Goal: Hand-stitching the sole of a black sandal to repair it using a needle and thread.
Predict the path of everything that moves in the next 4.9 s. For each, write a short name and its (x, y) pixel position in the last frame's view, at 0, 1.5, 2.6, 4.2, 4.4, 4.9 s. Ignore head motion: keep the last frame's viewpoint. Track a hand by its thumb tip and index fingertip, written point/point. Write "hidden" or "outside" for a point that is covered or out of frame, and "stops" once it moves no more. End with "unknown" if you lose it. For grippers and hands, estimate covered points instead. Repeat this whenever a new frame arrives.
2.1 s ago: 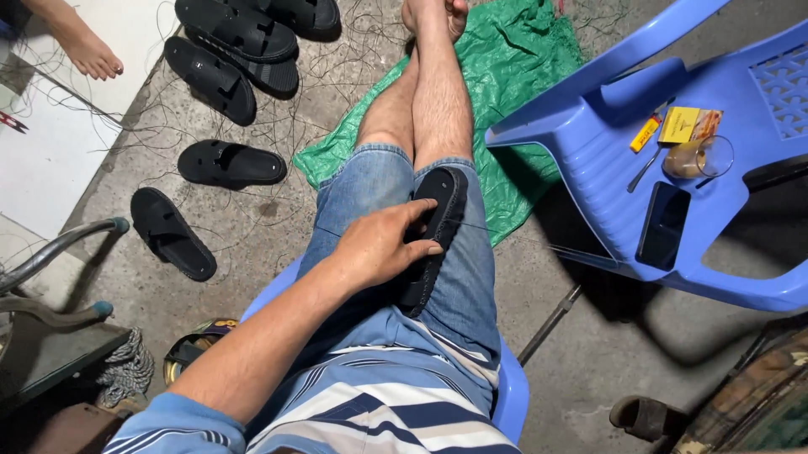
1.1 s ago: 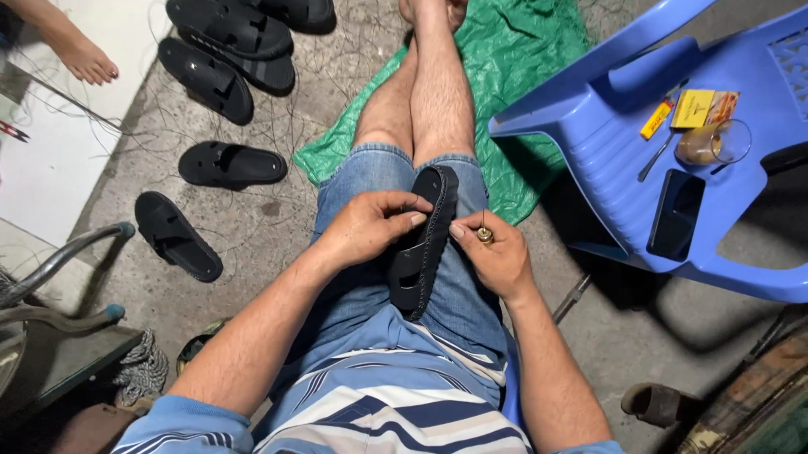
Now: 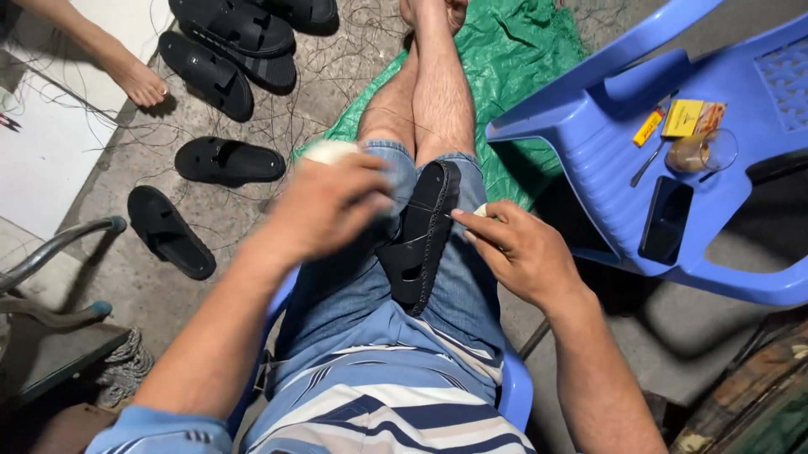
brass-handled stitching awl: (477, 219) (466, 214) (454, 209) hidden hidden (586, 229)
black sewing thread: (423, 208) hidden (433, 203) (430, 206) (444, 213) (458, 212)
left hand: (376, 201)/(381, 189) (446, 220)/(453, 217) (430, 205)/(432, 183) (360, 172)/(367, 170) (350, 185)/(360, 170) (404, 223)/(412, 210)
right hand: (471, 234)/(461, 218) (467, 225)/(453, 209) (455, 225)/(448, 205) unknown

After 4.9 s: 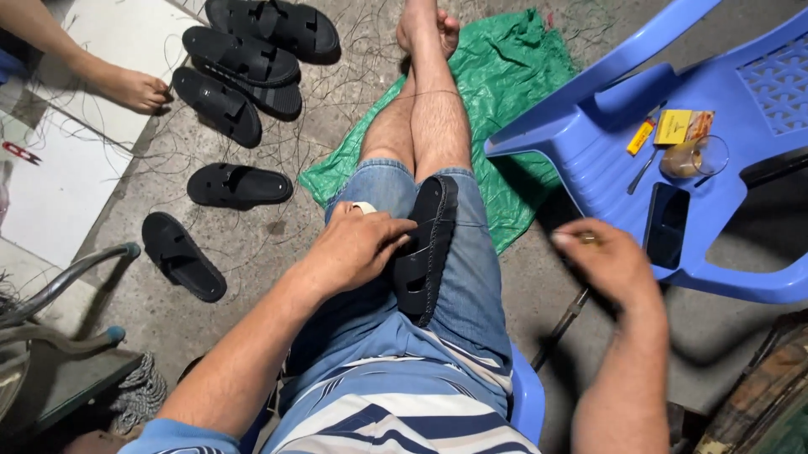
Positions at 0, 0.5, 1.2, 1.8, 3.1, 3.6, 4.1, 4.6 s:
brass-handled stitching awl: (586, 237) (512, 251) (487, 247) (493, 227) (469, 221) (467, 217) (463, 217) (458, 215)
black sewing thread: (461, 224) (463, 230) (448, 224) (452, 218) (428, 211) (441, 219) (449, 218) (439, 211)
left hand: (410, 236)/(417, 224) (419, 237)/(423, 225) (410, 231)/(417, 222) (411, 209)/(424, 210) (397, 219)/(414, 197) (439, 226)/(440, 217) (444, 223)/(448, 217) (440, 215)/(448, 201)
right hand: (557, 246)/(561, 234) (495, 250)/(496, 242) (470, 246)/(474, 224) (468, 225)/(466, 219) (473, 237)/(460, 218) (475, 233)/(455, 215) (473, 228)/(458, 212) (468, 232)/(452, 214)

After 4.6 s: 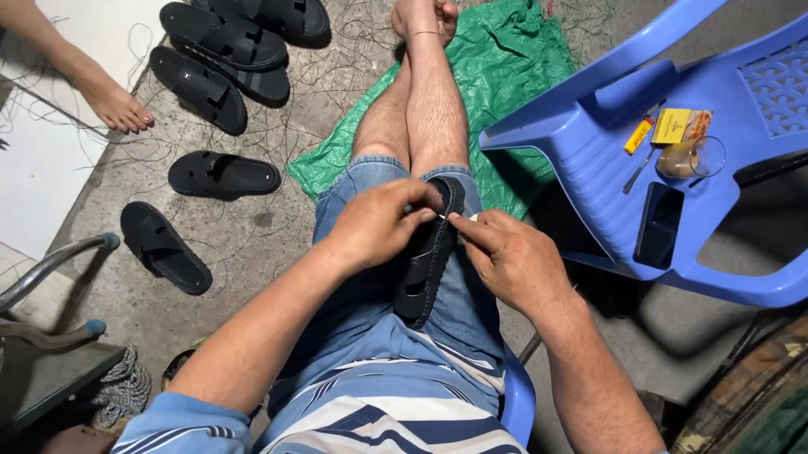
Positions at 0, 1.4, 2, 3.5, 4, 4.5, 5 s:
brass-handled stitching awl: (457, 221) (452, 227) (772, 320) (489, 229) (500, 217) (468, 215) (466, 215)
black sewing thread: (438, 216) (424, 218) (454, 229) (446, 220) (385, 180) (443, 217) (449, 217)
left hand: (439, 220)/(447, 205) (418, 218)/(420, 178) (390, 206)/(397, 201) (428, 221)/(434, 212) (271, 105)/(275, 108) (434, 227)/(436, 211) (444, 223)/(448, 215)
right hand: (467, 238)/(451, 219) (433, 222)/(427, 209) outside (458, 226)/(456, 219) (501, 233)/(484, 210) (470, 229)/(454, 214) (477, 232)/(457, 213)

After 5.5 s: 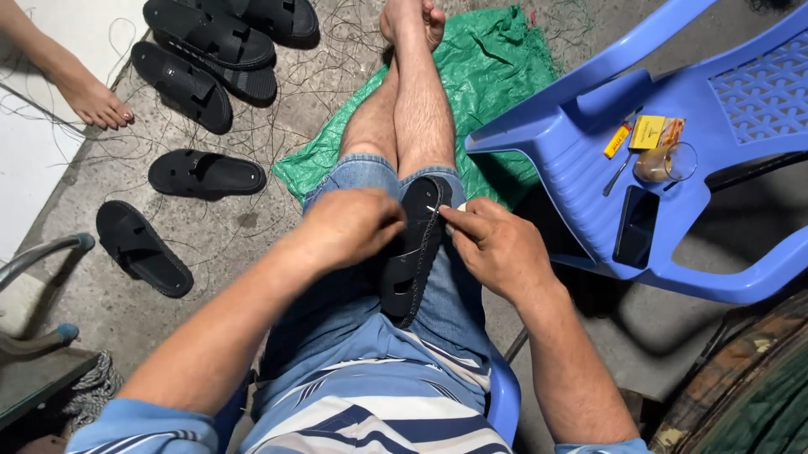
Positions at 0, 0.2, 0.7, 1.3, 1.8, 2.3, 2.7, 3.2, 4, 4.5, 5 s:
brass-handled stitching awl: (448, 213) (454, 215) (467, 218) (478, 216) (462, 210) (464, 216) (465, 221) (471, 222) (489, 225) (463, 212) (455, 206)
black sewing thread: (423, 217) (437, 216) (450, 214) (446, 211) (420, 206) (430, 228) (425, 217) (425, 212) (446, 224) (411, 201) (428, 211)
left hand: (401, 228)/(400, 223) (422, 218)/(427, 213) (432, 211)/(452, 195) (410, 237)/(417, 178) (406, 200)/(410, 165) (379, 212)/(393, 203) (390, 230)/(393, 225) (357, 210)/(378, 224) (419, 218)/(426, 201) (356, 197)/(375, 180) (424, 219)/(426, 205)
right hand: (455, 229)/(441, 210) (451, 228)/(438, 206) (487, 247)/(463, 218) (464, 211)/(458, 209) (432, 213)/(430, 200) unknown

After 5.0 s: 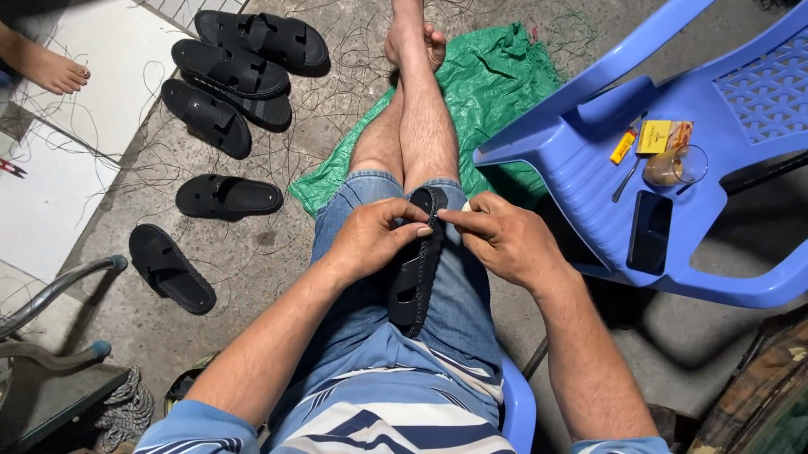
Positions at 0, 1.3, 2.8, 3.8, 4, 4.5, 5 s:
black sandal with stitched sole: (415, 261) (420, 261) (408, 262) (415, 259) (419, 258) (416, 251) (426, 279)
brass-handled stitching awl: (457, 216) (455, 214) (734, 282) (473, 217) (479, 220) (479, 212) (479, 276)
black sewing thread: (432, 222) hidden (433, 225) (435, 220) (435, 218) (439, 207) hidden
left hand: (428, 230)/(430, 217) (426, 225)/(446, 201) (366, 210)/(375, 200) (402, 242)/(412, 247) (393, 211)/(410, 218) (422, 214)/(427, 204) (424, 277)/(421, 235)
right hand: (464, 227)/(444, 215) (460, 234)/(443, 213) (727, 236)/(722, 223) (449, 217)/(448, 212) (454, 219)/(452, 217) (453, 218)/(454, 217) (451, 265)/(450, 262)

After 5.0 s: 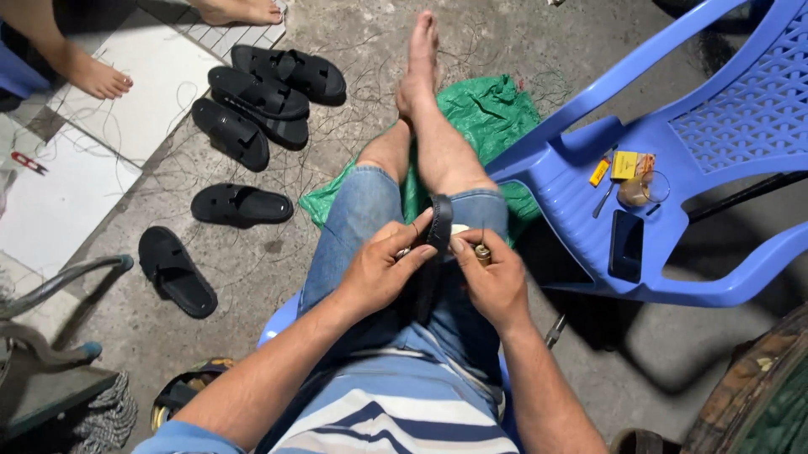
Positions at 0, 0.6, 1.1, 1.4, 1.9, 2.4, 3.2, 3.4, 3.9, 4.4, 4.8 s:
black sandal with stitched sole: (432, 252) (438, 263) (430, 257) (427, 257) (419, 273) (436, 255) (441, 244) (445, 242) (439, 253) stops
brass-handled stitching awl: (481, 252) (486, 279) (471, 272) (473, 285) (513, 253) (470, 254) (475, 245) (483, 244) (474, 246) (483, 255) (512, 257)
black sewing thread: hidden hidden (461, 245) (442, 275) (366, 255) (440, 255) (455, 246) (464, 245) (441, 255) (457, 250) (470, 246)
left hand: (430, 249)/(428, 211) (441, 281)/(442, 243) (425, 266)/(424, 233) (436, 277)/(439, 259) (221, 225)/(219, 202) (438, 260)/(435, 249) (451, 251)/(452, 244) (462, 250)/(463, 243) (422, 258)/(424, 258) (447, 252)/(472, 232) (438, 251)/(458, 224)
right hand: (455, 241)/(454, 239) (464, 267)/(461, 267) (448, 267)/(448, 264) (450, 286)/(449, 274) (513, 279)/(496, 248) (475, 274)/(453, 253) (484, 265)/(466, 246) (490, 260)/(476, 241) (481, 262)/(465, 245) (494, 283)/(471, 251) (484, 254)/(482, 245)

